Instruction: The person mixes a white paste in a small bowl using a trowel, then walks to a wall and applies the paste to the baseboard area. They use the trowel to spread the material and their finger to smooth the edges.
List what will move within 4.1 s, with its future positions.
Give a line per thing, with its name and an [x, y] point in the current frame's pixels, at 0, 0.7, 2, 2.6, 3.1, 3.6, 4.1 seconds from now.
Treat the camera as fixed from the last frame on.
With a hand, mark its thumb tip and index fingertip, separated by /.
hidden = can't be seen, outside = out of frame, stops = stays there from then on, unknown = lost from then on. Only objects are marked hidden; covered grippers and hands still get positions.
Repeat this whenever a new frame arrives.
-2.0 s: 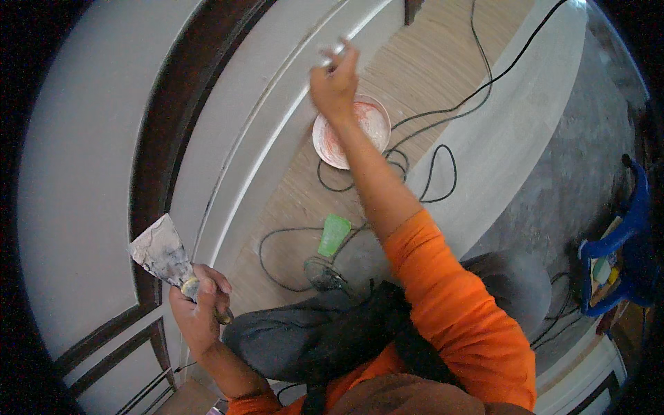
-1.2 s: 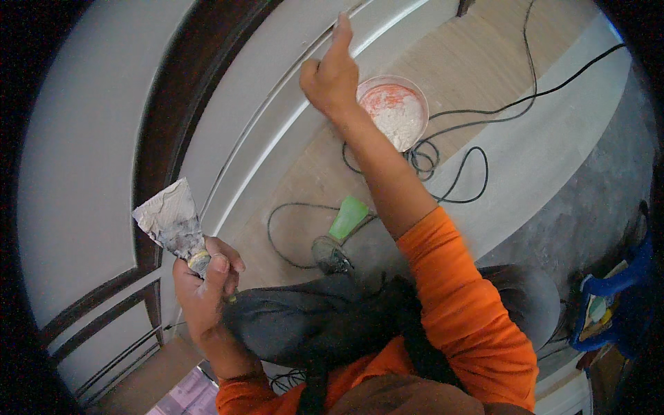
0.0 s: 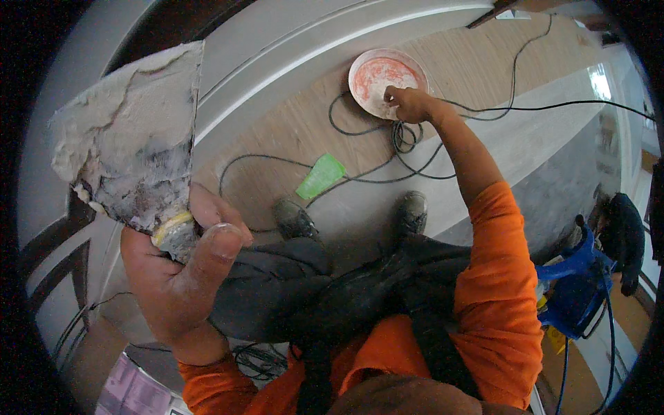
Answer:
left hand: [237, 232]/[211, 227] [253, 235]/[219, 224] [214, 211]/[190, 224] [232, 214]/[204, 229] [230, 224]/[202, 232] [228, 216]/[201, 224] [234, 222]/[206, 231]
right hand: [403, 111]/[390, 99] [396, 101]/[386, 93] [394, 15]/[410, 7] [344, 26]/outside [295, 46]/outside [273, 66]/[308, 13] [361, 32]/[411, 15]

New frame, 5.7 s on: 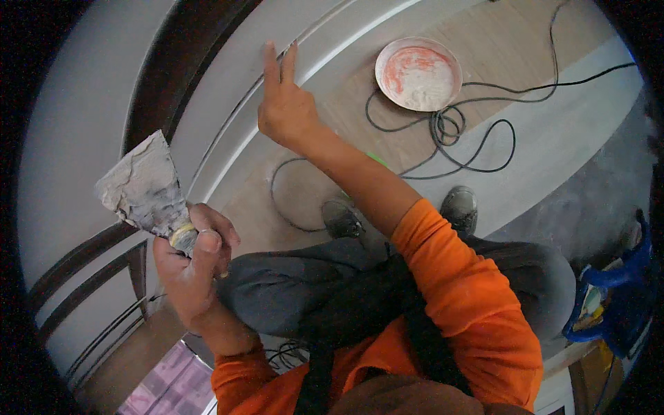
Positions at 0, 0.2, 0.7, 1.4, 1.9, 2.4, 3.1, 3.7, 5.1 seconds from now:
left hand: [208, 228]/[205, 227] [211, 224]/[209, 227] [215, 215]/[212, 224] [215, 221]/[211, 226] [221, 223]/[219, 230] [216, 220]/[214, 230] [223, 228]/[216, 230] [225, 224]/[215, 229] [215, 218]/[213, 228]
right hand: [272, 102]/[279, 46] [264, 112]/[267, 55] [293, 79]/[326, 27] [375, 8]/outside [330, 22]/outside [376, 73]/[379, 49] [414, 102]/[404, 95] [416, 78]/[408, 71] outside

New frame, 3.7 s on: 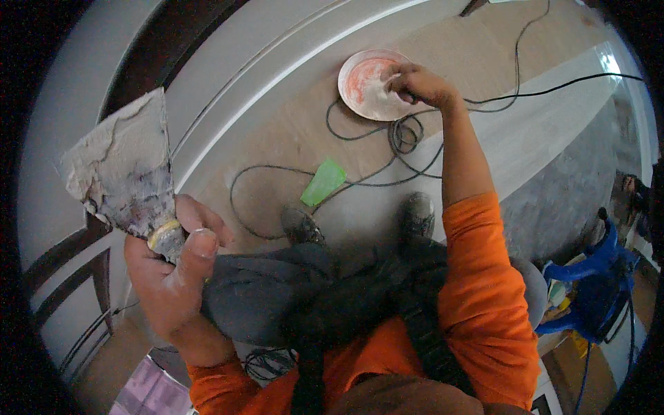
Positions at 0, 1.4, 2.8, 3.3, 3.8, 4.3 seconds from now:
left hand: [209, 225]/[191, 229] [199, 218]/[190, 229] [199, 221]/[188, 225] [200, 223]/[190, 228] [195, 224]/[181, 227] [178, 183]/[173, 188]
right hand: [392, 88]/[385, 81] [363, 0]/outside outside [358, 4]/outside outside outside

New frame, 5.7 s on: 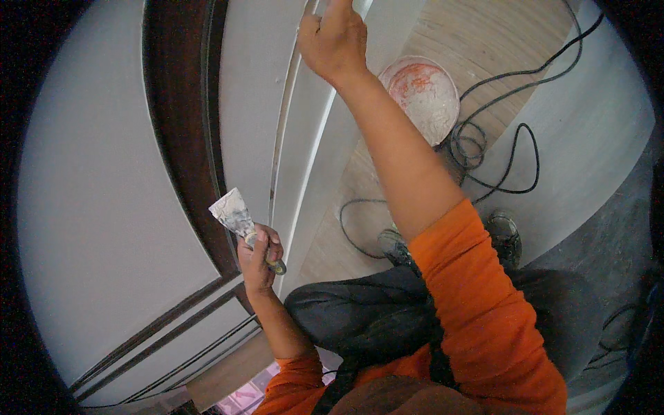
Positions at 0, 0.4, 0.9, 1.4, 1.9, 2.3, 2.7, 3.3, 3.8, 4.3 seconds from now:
left hand: [262, 230]/[265, 235] [264, 229]/[266, 234] [266, 209]/[269, 216] stops
right hand: [317, 11]/outside [314, 57]/[322, 20] outside outside outside outside outside [336, 11]/outside outside outside

